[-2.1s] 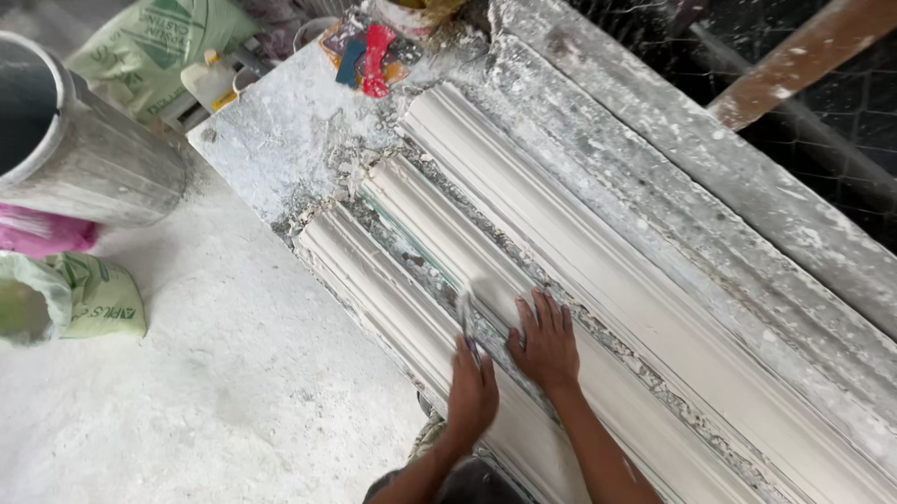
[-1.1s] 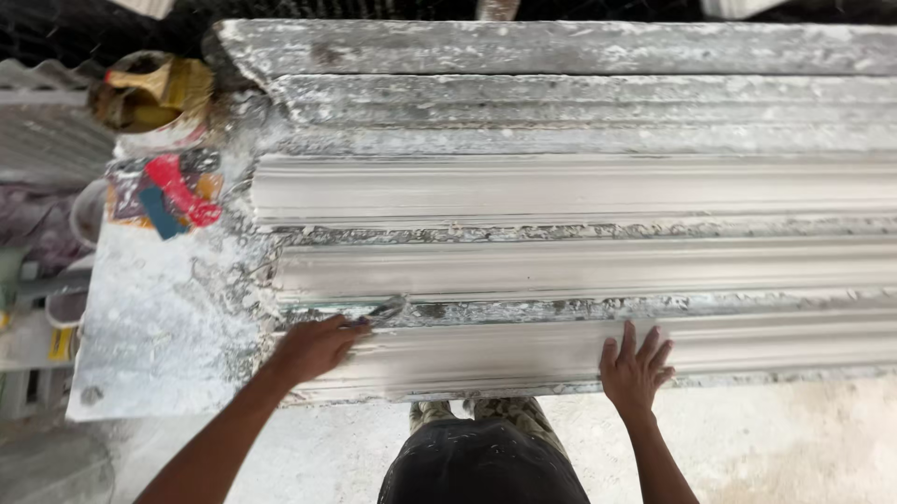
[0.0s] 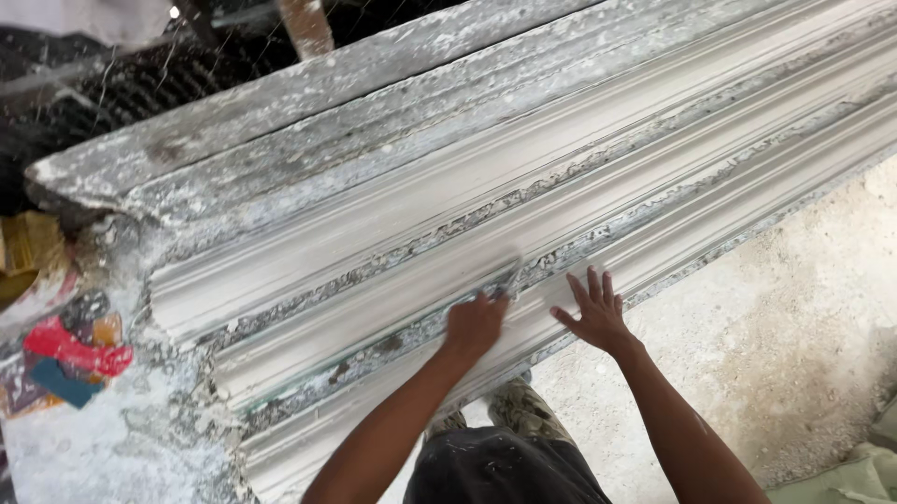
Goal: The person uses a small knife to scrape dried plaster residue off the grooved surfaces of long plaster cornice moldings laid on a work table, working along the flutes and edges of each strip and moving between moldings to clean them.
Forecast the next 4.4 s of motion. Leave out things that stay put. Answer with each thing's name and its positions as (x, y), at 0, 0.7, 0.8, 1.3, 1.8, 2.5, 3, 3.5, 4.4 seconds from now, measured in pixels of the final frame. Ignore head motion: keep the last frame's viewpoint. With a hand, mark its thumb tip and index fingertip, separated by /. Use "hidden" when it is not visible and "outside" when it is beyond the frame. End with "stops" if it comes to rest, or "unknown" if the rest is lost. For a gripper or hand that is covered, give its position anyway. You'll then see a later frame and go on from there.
small scraper knife with purple handle: (499, 287) (553, 253) (525, 266) (612, 228) (603, 242) (627, 224) (758, 157) (640, 213) (680, 188)
left hand: (500, 306)/(506, 296) (554, 274)/(556, 264) (523, 288)/(528, 274) (618, 247)/(617, 232) (597, 267)/(600, 251) (624, 245)/(629, 233) (753, 177)/(749, 173) (636, 237)/(639, 223) (678, 206)/(678, 193)
right hand: (548, 313)/(567, 271) (586, 303)/(605, 256) (629, 280)/(649, 237) (659, 267)/(684, 218) (666, 272)/(690, 222) (665, 273)/(691, 224) (745, 226)/(763, 194) (756, 210)/(783, 164) (757, 205)/(787, 166)

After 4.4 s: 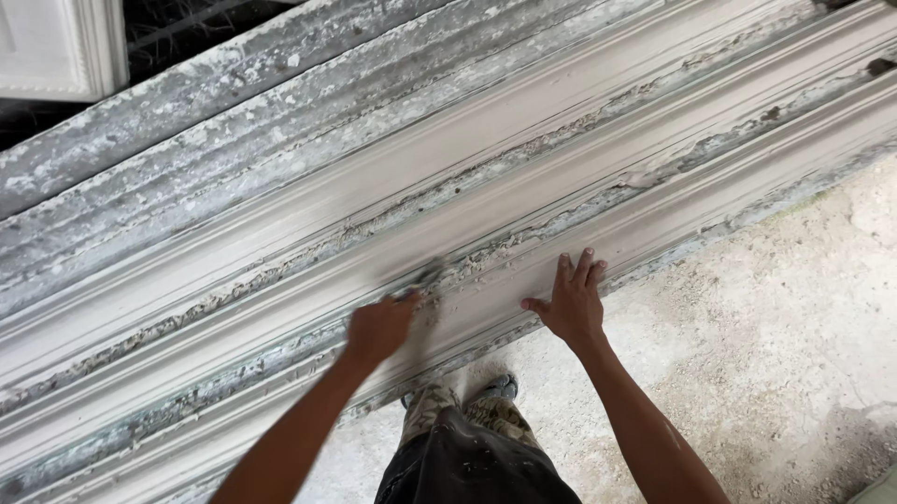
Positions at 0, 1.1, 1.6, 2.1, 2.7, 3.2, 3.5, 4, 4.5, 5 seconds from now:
small scraper knife with purple handle: (415, 286) (609, 200) (591, 213) (587, 208) (581, 209) (579, 219) (619, 201) (639, 192) (635, 193) (681, 162)
left hand: (406, 310)/(415, 291) (599, 221)/(600, 220) (577, 235)/(589, 221) (577, 236)/(586, 221) (575, 235)/(584, 218) (574, 241)/(583, 226) (611, 221)/(623, 208) (635, 211)/(641, 200) (633, 212)/(645, 197) (672, 177)/(677, 176)
right hand: (519, 304)/(568, 253) (536, 312)/(571, 271) (659, 254)/(672, 232) (726, 194)/(734, 174) (770, 134)/(781, 107) stops

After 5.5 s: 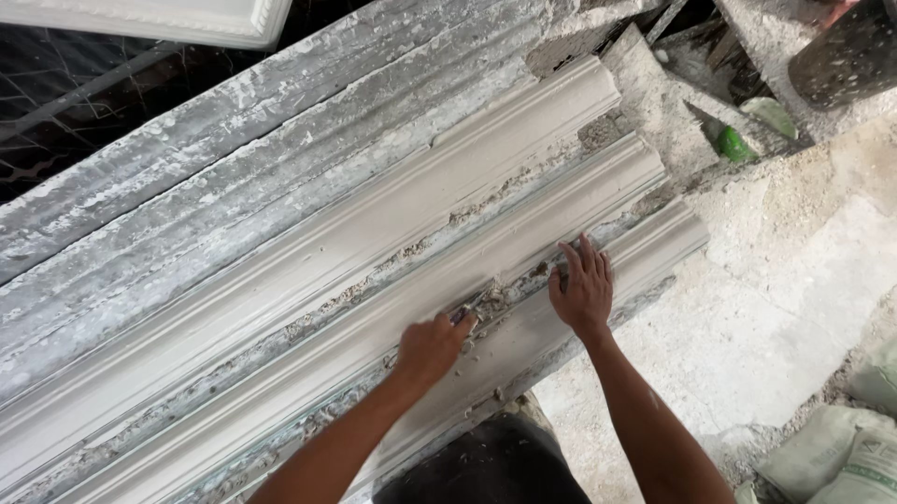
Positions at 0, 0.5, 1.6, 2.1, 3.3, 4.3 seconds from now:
small scraper knife with purple handle: (467, 309) (457, 313) (524, 290) (525, 289) (594, 232) (566, 254)
left hand: (454, 330)/(469, 314) (445, 338)/(461, 324) (517, 318)/(524, 299) (519, 317)/(529, 295) (592, 256)/(597, 241) (559, 279)/(576, 248)
right hand: (556, 266)/(564, 241) (557, 269)/(563, 244) (563, 269)/(571, 240) (563, 272)/(572, 243) (652, 202)/(656, 174) (660, 197)/(661, 175)

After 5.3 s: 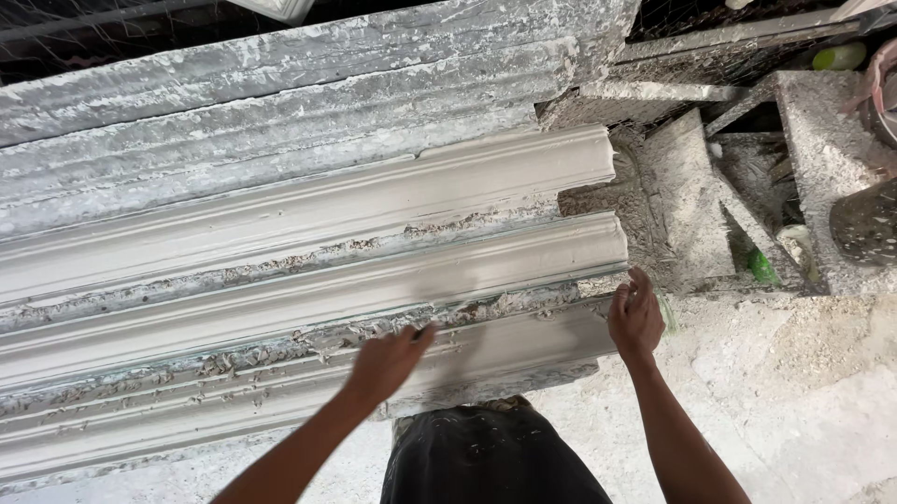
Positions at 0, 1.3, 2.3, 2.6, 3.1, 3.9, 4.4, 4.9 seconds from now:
small scraper knife with purple handle: (425, 329) (410, 310) (524, 402) (542, 439) (504, 452) (230, 445) outside outside
left hand: (419, 346)/(430, 325) (389, 334)/(399, 310) (499, 415)/(508, 388) (520, 447)/(533, 435) (474, 483)/(489, 450) outside/(199, 479) outside outside
right hand: (623, 287)/(633, 269) (624, 285)/(634, 267) (523, 451)/(512, 444) (523, 456)/(520, 429) (486, 467)/(484, 450) (256, 464)/(252, 455) outside outside

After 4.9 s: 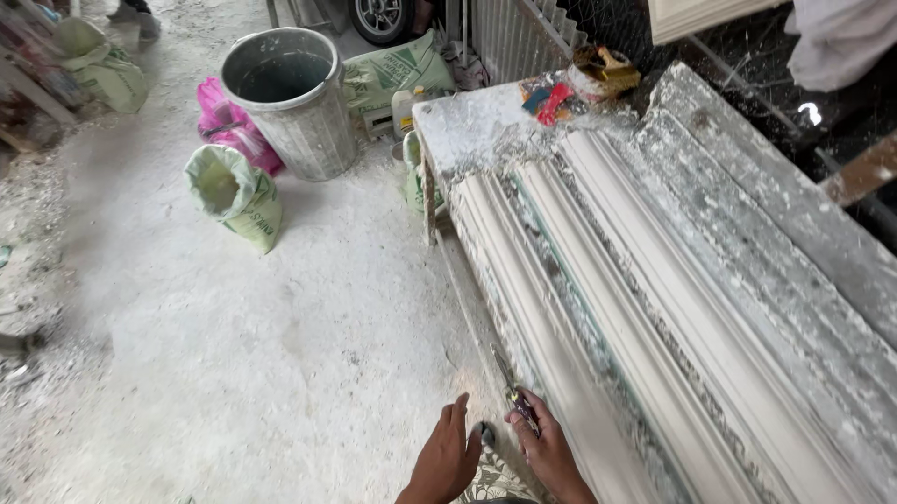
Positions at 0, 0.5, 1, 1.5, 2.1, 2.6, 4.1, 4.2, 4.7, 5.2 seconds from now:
small scraper knife with purple handle: (514, 392) (527, 290) (470, 239) (477, 237) (537, 283) (508, 221) (551, 344) (569, 371) (623, 446) outside
left hand: (478, 434)/(463, 396) (493, 285)/(484, 254) (438, 206)/(438, 179) (452, 212)/(462, 193) (514, 261)/(529, 249) (488, 239)/(499, 230) (546, 338)/(553, 341) (565, 366)/(573, 369) (612, 435)/(617, 446) outside
right hand: (514, 418)/(517, 393) (523, 305)/(533, 291) (469, 250)/(475, 236) (479, 249)/(484, 235) (535, 297)/(545, 286) (508, 234)/(514, 219) (545, 463)/outside (544, 458)/outside outside outside

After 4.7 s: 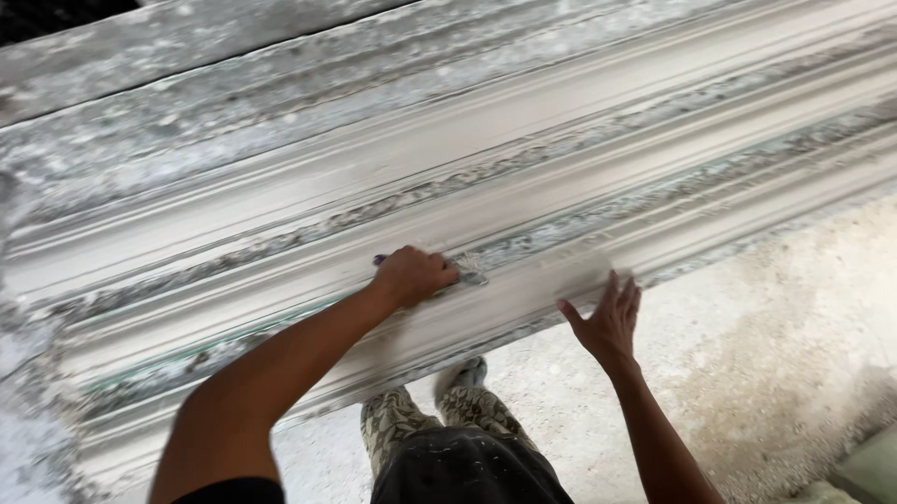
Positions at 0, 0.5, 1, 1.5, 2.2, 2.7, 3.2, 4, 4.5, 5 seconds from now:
small scraper knife with purple handle: (446, 270) (521, 250) (709, 191) (650, 201) (815, 145) (896, 127) outside outside (840, 283) (714, 416)
left hand: (436, 279)/(445, 275) (516, 258)/(519, 246) (703, 197)/(698, 197) (645, 208)/(648, 204) (805, 154)/(804, 150) (893, 128)/(889, 130) outside outside (876, 285)/(814, 288) (741, 423)/(693, 423)
right hand: (559, 306)/(616, 271) (566, 302)/(617, 272) (664, 288)/(665, 267) (852, 248)/(843, 236) (883, 185)/outside outside outside outside (819, 233)/(799, 236) (678, 332)/(660, 336)

